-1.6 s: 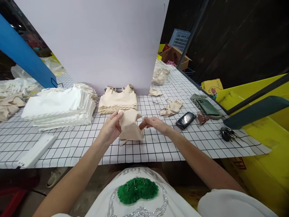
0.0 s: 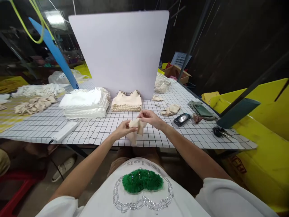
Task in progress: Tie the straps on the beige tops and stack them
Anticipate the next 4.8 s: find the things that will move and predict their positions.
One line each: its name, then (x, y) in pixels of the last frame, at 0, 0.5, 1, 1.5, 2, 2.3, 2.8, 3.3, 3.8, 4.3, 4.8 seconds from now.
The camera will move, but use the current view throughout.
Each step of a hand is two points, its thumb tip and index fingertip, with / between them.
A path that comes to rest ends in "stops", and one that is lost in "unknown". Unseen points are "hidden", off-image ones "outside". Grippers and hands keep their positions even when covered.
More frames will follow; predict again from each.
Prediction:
beige strappy top: (135, 129) (130, 132) (132, 121) (136, 113) (139, 86) (139, 122) (140, 134) (138, 129) (138, 126) stops
left hand: (138, 129)/(137, 126) (130, 113)/(128, 119) (120, 113)/(116, 117) (114, 108)/(109, 111) (120, 84)/(119, 83) (125, 123)/(125, 125) (125, 119)/(125, 120) (130, 116)/(128, 118) (129, 117)/(129, 119) (130, 111)/(133, 115) (132, 115)/(132, 118)
right hand: (139, 120)/(144, 119) (141, 124)/(144, 124) (154, 110)/(158, 112) (162, 94)/(163, 96) (157, 83)/(159, 82) (156, 123)/(157, 126) (132, 115)/(132, 116) (131, 113)/(131, 115) (130, 106)/(130, 108) (133, 111)/(128, 112) (131, 115)/(130, 117)

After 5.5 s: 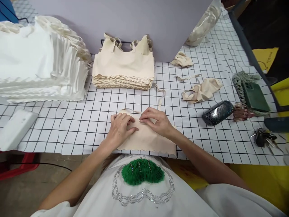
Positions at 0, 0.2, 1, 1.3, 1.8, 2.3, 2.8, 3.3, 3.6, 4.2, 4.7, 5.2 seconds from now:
left hand: (136, 127)/(134, 123) (135, 127)/(132, 124) (136, 124)/(136, 127) (137, 124)/(136, 127) (136, 124)/(136, 127) (136, 124)/(136, 127) (136, 126)/(136, 129) (126, 124)/(126, 120) (130, 117)/(132, 114) (157, 103)/(160, 102) (170, 91)/(162, 94) (166, 98)/(159, 97)
right hand: (141, 119)/(140, 122) (143, 119)/(142, 122) (138, 121)/(138, 125) (138, 121)/(138, 124) (138, 122)/(138, 124) (137, 121)/(139, 124) (141, 122)/(143, 128) (136, 100)/(133, 97) (167, 93)/(165, 96) (164, 91)/(161, 89) (168, 94)/(163, 97) (164, 101)/(164, 102)

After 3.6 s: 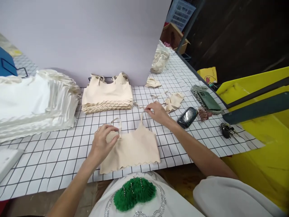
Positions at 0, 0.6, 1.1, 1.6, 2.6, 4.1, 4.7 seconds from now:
left hand: (117, 134)/(119, 131) (139, 118)/(141, 117) (143, 108)/(140, 111) (141, 113)/(138, 114) (151, 124)/(151, 127) (141, 136)/(139, 132) (140, 139)/(140, 141)
right hand: (145, 109)/(144, 112) (143, 107)/(141, 106) (144, 110)/(141, 112) (144, 115)/(145, 117) (156, 129)/(154, 129) (145, 130)/(145, 132) (142, 134)/(142, 136)

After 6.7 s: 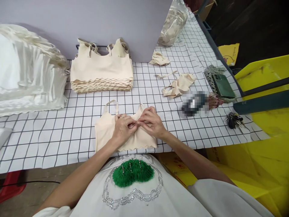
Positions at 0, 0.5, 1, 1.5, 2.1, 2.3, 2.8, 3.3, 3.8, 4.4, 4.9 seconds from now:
left hand: (137, 123)/(135, 128) (138, 123)/(136, 128) (139, 122)/(136, 128) (138, 124)/(137, 126) (138, 125)/(138, 124) (139, 123)/(138, 124) (137, 124)/(139, 125) (137, 125)/(139, 125) (138, 124)/(139, 125) (138, 124)/(138, 122) (112, 135)/(106, 120)
right hand: (138, 121)/(137, 124) (139, 122)/(139, 125) (140, 121)/(141, 127) (141, 106)/(149, 110) (146, 97)/(144, 98) (148, 99)/(149, 104) (143, 100)/(146, 98) (147, 105)/(147, 103) (146, 97)/(145, 95) (145, 96)/(146, 90) (150, 120)/(149, 104)

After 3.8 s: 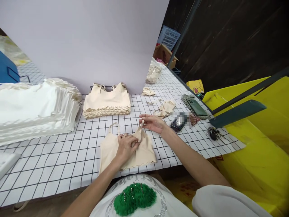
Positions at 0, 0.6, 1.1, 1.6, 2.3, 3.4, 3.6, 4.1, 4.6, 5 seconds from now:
beige strappy top: (131, 153) (130, 154) (128, 158) stops
beige strappy top: (166, 108) (166, 108) (166, 108) (150, 106) (129, 110) (115, 120) (118, 122) (132, 122) (140, 117) (130, 114)
left hand: (137, 142)/(139, 143) (137, 141)/(137, 140) (115, 154)/(111, 138) (130, 129)/(131, 123) (123, 109)/(120, 114) (100, 112)/(95, 106) (102, 113)/(96, 109) (106, 122)/(109, 114) (132, 122)/(136, 124) (125, 102)/(122, 106)
right hand: (142, 118)/(141, 116) (141, 118)/(141, 113) (147, 137)/(145, 124) (161, 92)/(157, 95) (142, 82)/(144, 88) (127, 121)/(127, 121) (126, 119)/(124, 119) (145, 124)/(143, 122) (141, 93)/(136, 90) (150, 104)/(149, 106)

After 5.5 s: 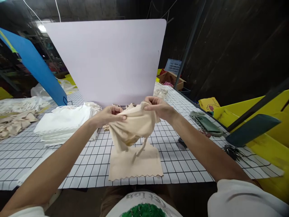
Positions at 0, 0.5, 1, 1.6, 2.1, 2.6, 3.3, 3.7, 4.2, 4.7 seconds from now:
beige strappy top: (133, 125) (131, 112) (130, 107) (134, 146) (136, 150) (136, 158) (134, 160) (135, 158) (133, 157) (132, 160)
left hand: (129, 118)/(127, 117) (111, 106)/(105, 105) (112, 100)/(109, 96) (115, 147)/(116, 149) (113, 158)/(119, 157) (116, 165)/(120, 160) (119, 133)/(116, 135) (124, 135)/(123, 136) (120, 137)/(121, 137) (127, 140)/(128, 142)
right hand: (142, 110)/(146, 108) (157, 91)/(159, 94) (151, 100)/(156, 98) (155, 144)/(155, 147) (163, 150)/(158, 151) (157, 153)/(156, 154) (134, 140)/(134, 143) (124, 136)/(117, 131) (130, 133)/(129, 135) (130, 149)/(128, 147)

